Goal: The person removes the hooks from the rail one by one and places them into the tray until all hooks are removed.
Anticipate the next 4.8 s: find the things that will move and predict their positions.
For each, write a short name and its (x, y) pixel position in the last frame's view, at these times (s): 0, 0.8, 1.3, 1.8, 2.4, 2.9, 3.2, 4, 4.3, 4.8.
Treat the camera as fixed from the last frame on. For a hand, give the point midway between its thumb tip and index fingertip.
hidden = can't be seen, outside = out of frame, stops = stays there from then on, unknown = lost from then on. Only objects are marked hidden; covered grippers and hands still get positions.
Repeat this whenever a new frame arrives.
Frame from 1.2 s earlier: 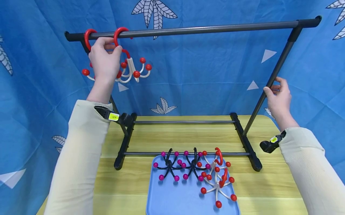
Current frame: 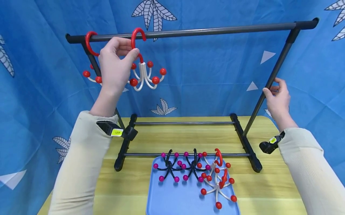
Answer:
white multi-prong hanger with red hook and red ball tips: (143, 66) (163, 96) (168, 111) (176, 128) (185, 150) (186, 166) (187, 176) (194, 187) (196, 192) (198, 196)
left hand: (138, 45) (161, 81) (167, 98) (177, 118) (185, 139) (187, 157) (189, 165) (197, 180) (199, 186) (201, 193)

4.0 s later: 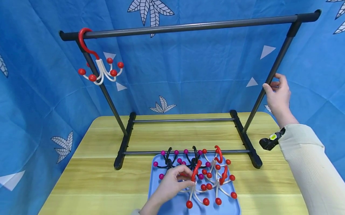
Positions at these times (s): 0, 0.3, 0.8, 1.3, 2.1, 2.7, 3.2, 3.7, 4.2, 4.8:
white multi-prong hanger with red hook and red ball tips: (193, 184) (195, 190) (197, 194) stops
left hand: (196, 177) (198, 183) (201, 190) (186, 172) (142, 117) (114, 81) (88, 46) (88, 41) (86, 40) (84, 34)

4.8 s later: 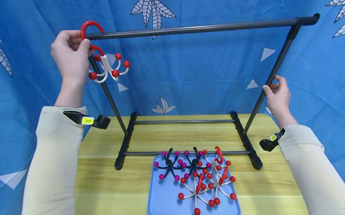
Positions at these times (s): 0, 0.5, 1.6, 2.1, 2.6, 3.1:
white multi-prong hanger with red hook and red ball tips: (104, 59) (112, 69) (137, 124) (149, 151) (158, 166) (168, 175)
left hand: (89, 35) (98, 47) (132, 111) (147, 138) (158, 154) (166, 166)

